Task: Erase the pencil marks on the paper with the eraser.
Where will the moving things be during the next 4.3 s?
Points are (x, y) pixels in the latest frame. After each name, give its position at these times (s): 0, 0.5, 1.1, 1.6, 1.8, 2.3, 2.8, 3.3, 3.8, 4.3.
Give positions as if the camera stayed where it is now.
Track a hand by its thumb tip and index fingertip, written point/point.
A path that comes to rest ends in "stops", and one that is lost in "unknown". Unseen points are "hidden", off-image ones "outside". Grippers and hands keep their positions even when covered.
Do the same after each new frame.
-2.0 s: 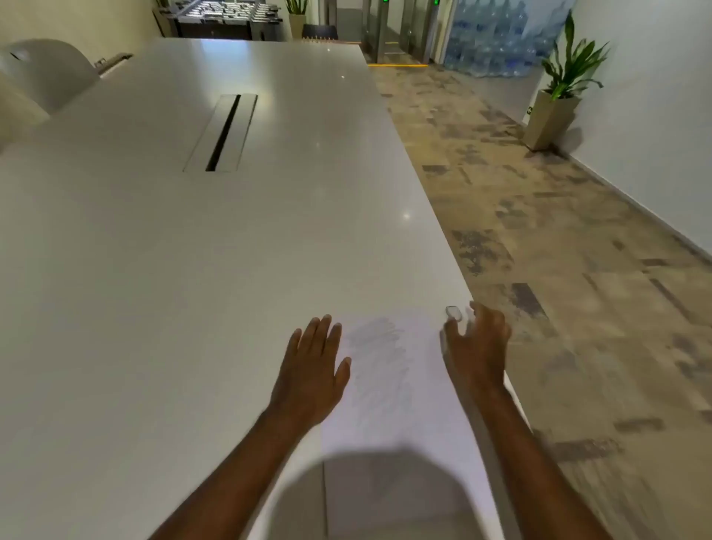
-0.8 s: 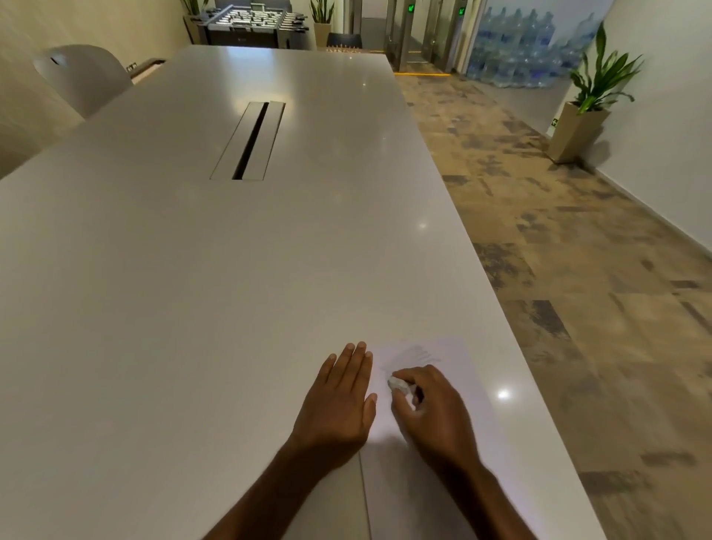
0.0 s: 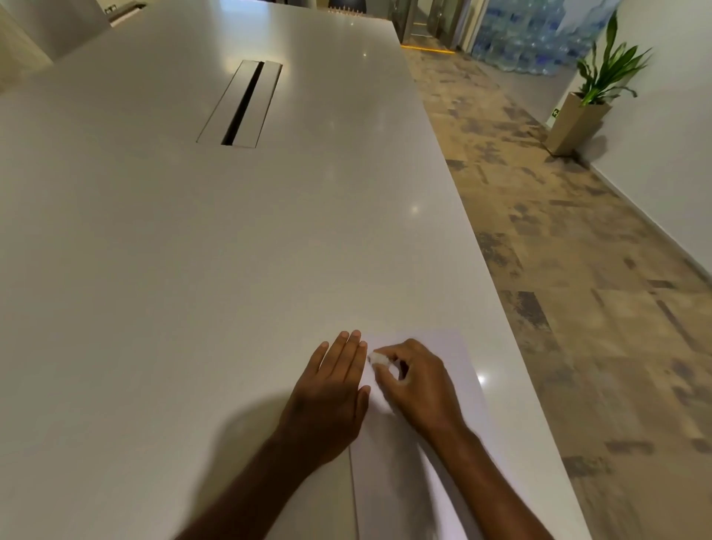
small white eraser: (380, 360) (414, 340) (401, 354) (422, 337) (385, 362) (404, 337) (382, 385) (390, 365) (386, 348) (393, 358)
right hand: (375, 359)/(375, 356) (404, 339)/(402, 347) (407, 341)/(407, 348) (423, 328)/(423, 341) (380, 357)/(384, 365) (395, 334)/(396, 349) (377, 383)/(381, 391) (385, 354)/(387, 360) (380, 342)/(380, 342) (388, 366)/(387, 366)

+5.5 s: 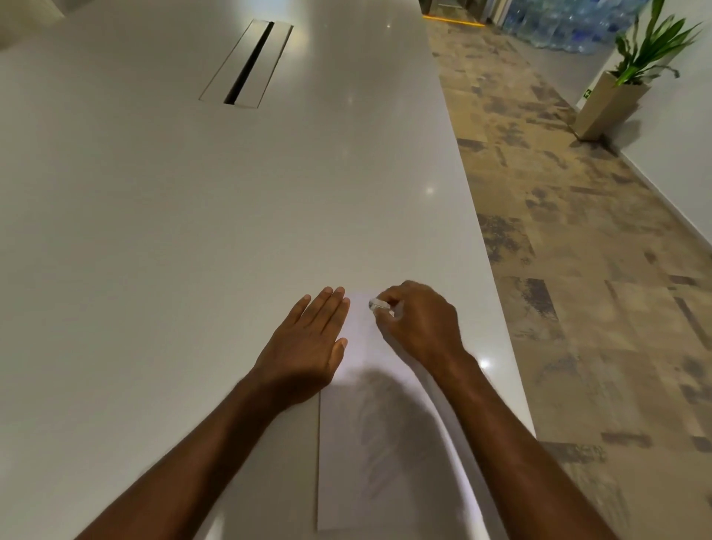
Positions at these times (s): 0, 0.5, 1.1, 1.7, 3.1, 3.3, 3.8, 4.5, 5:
small white eraser: (380, 305) (375, 354) (373, 347) (380, 309) (417, 289) (377, 310) (397, 339) (382, 333) (408, 308)
left hand: (339, 337)/(342, 297) (340, 337)/(341, 299) (341, 338)/(342, 298) (341, 337)/(340, 299) (339, 337)/(339, 300) (339, 337)/(339, 301) (340, 337)/(339, 301) (362, 328)/(366, 293) (359, 326)/(365, 292)
right hand: (374, 304)/(375, 311) (368, 346)/(372, 352) (366, 340)/(368, 343) (378, 301)/(380, 310) (408, 286)/(408, 286) (372, 312)/(368, 311) (396, 336)/(394, 334) (375, 331)/(377, 328) (412, 299)/(412, 304)

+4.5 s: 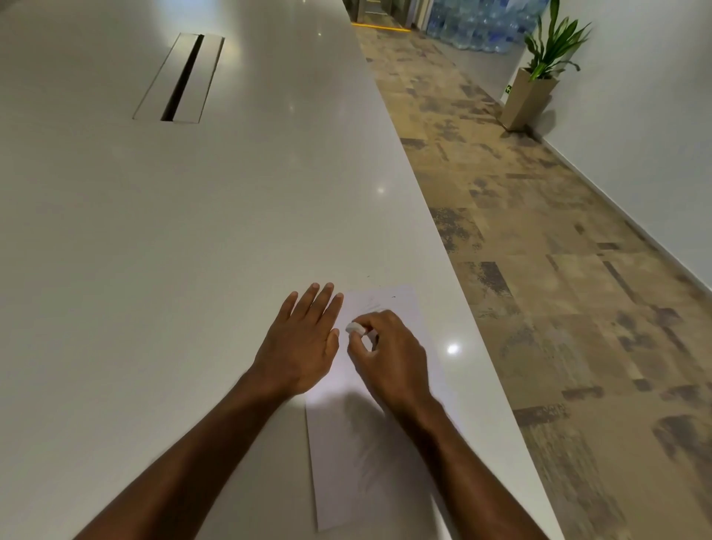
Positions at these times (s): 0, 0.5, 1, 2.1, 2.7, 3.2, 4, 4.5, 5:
small white eraser: (357, 330) (378, 302) (359, 316) (354, 317) (368, 314) (376, 317) (392, 295) (352, 324) (378, 286)
right hand: (351, 328)/(352, 326) (381, 293)/(381, 298) (356, 308)/(362, 321) (362, 301)/(368, 319) (360, 314)/(367, 328) (376, 309)/(382, 322) (394, 287)/(397, 303) (353, 313)/(361, 324) (377, 275)/(380, 295)

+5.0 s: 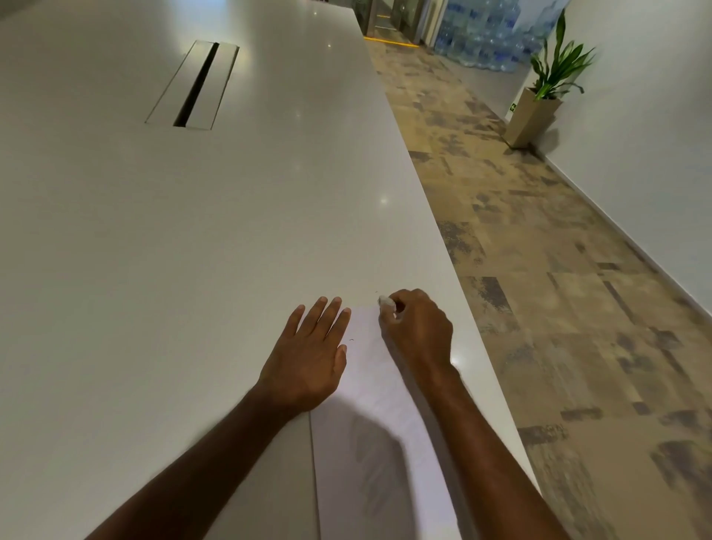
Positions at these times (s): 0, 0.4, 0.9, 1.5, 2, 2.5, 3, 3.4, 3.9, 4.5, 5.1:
small white eraser: (387, 304) (386, 336) (364, 362) (400, 326) (364, 347) (390, 313) (356, 329) (361, 325) (376, 358) (352, 354) (397, 306)
right hand: (387, 293)/(389, 313) (386, 329)/(391, 344) (371, 346)/(379, 359) (388, 328)/(393, 345) (360, 342)/(365, 352) (387, 305)/(392, 322) (353, 331)/(357, 337) (359, 322)/(363, 336) (369, 358)/(370, 361) (358, 339)/(364, 349) (382, 303)/(387, 317)

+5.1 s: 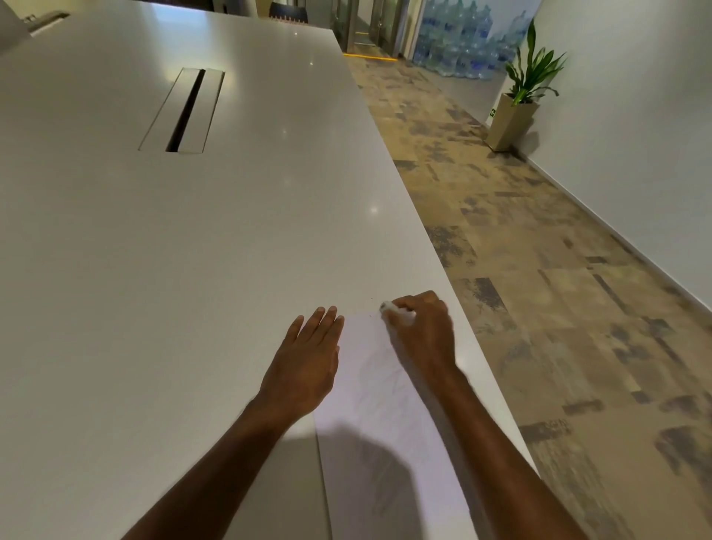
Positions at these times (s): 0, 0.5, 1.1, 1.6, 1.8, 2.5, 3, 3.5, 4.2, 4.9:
small white eraser: (392, 310) (393, 339) (367, 374) (391, 338) (367, 368) (385, 341) (362, 383) (406, 341) (364, 390) (356, 405)
left hand: (332, 345)/(336, 317) (331, 346)/(336, 319) (348, 347)/(348, 325) stops
right hand: (376, 308)/(383, 321) (389, 339)/(392, 342) (361, 374)/(363, 381) (387, 329)/(389, 344) (360, 367)/(364, 376) (382, 335)/(382, 348) (366, 371)/(369, 385) (405, 337)/(409, 355) (370, 372)/(374, 386) (350, 406)/(353, 415)

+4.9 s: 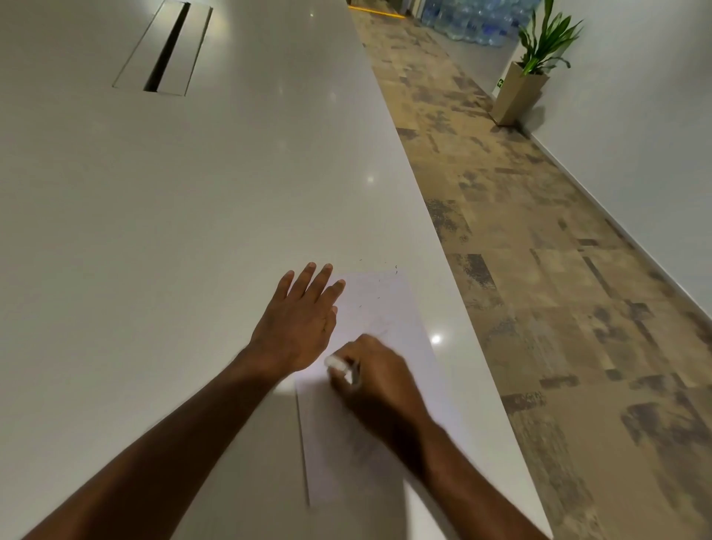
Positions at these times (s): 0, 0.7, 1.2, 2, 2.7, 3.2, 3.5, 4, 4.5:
small white eraser: (338, 364) (398, 311) (340, 370) (333, 374) (376, 311) (352, 348) (368, 314) (374, 332) (396, 276)
right hand: (332, 365)/(334, 373) (384, 315)/(386, 331) (337, 374)/(342, 383) (333, 378)/(338, 385) (367, 317)/(371, 334) (348, 350)/(354, 361) (360, 321)/(366, 336) (368, 336)/(366, 342) (385, 290)/(374, 290)

